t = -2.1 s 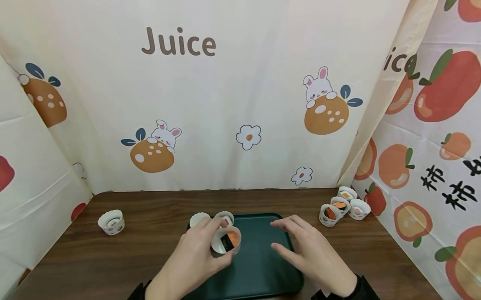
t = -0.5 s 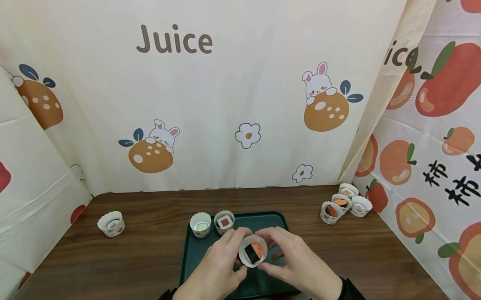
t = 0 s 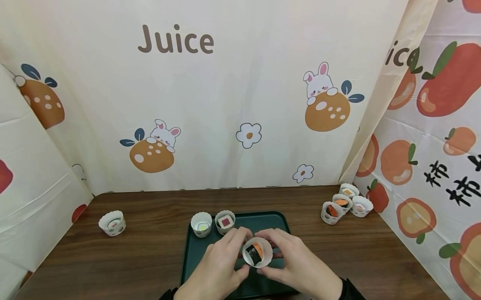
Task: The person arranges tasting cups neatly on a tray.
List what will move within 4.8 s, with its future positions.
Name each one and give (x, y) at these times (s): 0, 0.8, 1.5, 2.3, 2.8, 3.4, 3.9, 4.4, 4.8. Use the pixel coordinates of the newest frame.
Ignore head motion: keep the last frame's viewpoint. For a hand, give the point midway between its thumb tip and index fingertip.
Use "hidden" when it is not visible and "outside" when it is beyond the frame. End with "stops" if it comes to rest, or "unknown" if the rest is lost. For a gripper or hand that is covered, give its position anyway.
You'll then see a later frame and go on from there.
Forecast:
white paper cup with seaweed-banded orange nigiri: (257, 253) (260, 254) (260, 253) (255, 225) (250, 222) stops
left hand: (252, 255) (252, 257) (246, 251) (214, 224) stops
right hand: (254, 255) (255, 256) (255, 256) (251, 226) (247, 223) (247, 222) (249, 222) (251, 221) (261, 224)

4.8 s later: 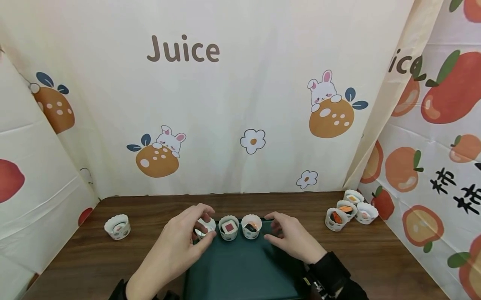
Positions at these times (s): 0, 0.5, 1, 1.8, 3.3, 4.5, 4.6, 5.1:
white paper cup with pink-and-green-centered sushi roll: (117, 227) (117, 227) (117, 227) hidden (111, 229) (152, 221) (158, 222) (195, 234)
left hand: (215, 228) (231, 242) (237, 251) (146, 216) (106, 230) (153, 221) (160, 222) (200, 235)
right hand: (264, 229) (275, 238) (279, 251) (281, 257) (293, 250) stops

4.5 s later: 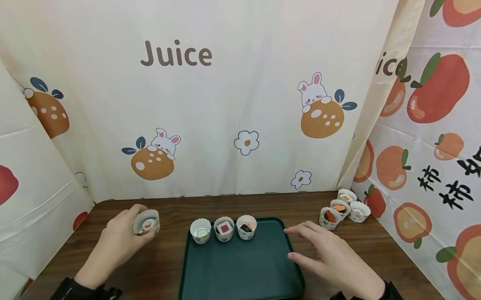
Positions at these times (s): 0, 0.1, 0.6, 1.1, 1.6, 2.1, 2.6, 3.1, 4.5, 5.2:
white paper cup with pink-and-green-centered sushi roll: (147, 223) (153, 223) (188, 233) (225, 248) (249, 260) (252, 263) (253, 261) (260, 261) (272, 229) (270, 226)
left hand: (149, 223) (155, 224) (195, 236) (234, 251) (254, 261) (258, 268) (256, 264) (254, 265) (220, 233) (220, 232)
right hand: (286, 246) (286, 246) (285, 245) (279, 248) (269, 259) (262, 265) (260, 264) (257, 264) (268, 229) (267, 226)

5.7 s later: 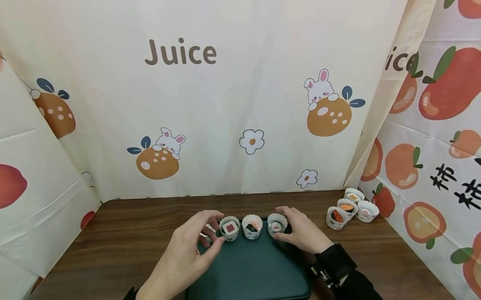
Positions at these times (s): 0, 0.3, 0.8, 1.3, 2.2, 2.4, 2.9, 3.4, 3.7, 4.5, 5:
white paper cup with red roe sushi: (336, 217) (336, 217) (336, 217) (337, 218) (337, 218) (335, 219) (333, 220) (332, 220) (331, 217) (326, 208) (322, 207)
right hand: (275, 223) (287, 213) (325, 208) (345, 220) (340, 225) (338, 225) (335, 219) (333, 221) (333, 218) (325, 211) (320, 209)

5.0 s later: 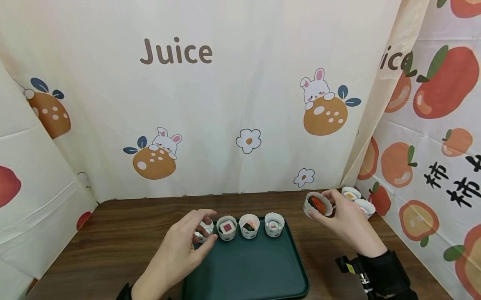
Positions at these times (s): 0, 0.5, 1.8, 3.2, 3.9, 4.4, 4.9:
white paper cup with red roe sushi: (318, 206) (312, 208) (284, 226) (264, 247) (259, 252) (254, 251) (251, 248)
left hand: (217, 229) (218, 229) (225, 234) (243, 251) stops
right hand: (316, 208) (309, 209) (281, 229) (257, 251) (251, 257) (250, 255) (253, 251)

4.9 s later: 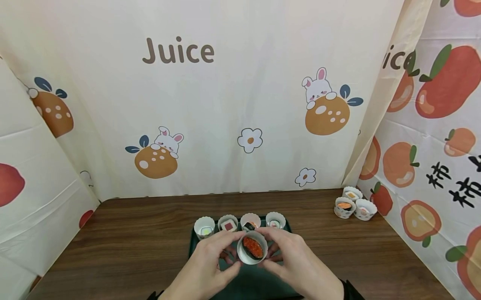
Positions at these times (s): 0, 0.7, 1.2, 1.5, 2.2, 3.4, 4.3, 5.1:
white paper cup with red roe sushi: (252, 247) (244, 248) (240, 255) (239, 257) (236, 263) (209, 257) (206, 255) (205, 253)
left hand: (246, 252) (248, 251) (251, 255) (251, 259) (249, 265) (214, 262) (212, 257) (213, 256)
right hand: (255, 250) (254, 254) (253, 259) (252, 262) (250, 268) (255, 269) (256, 268) (258, 264)

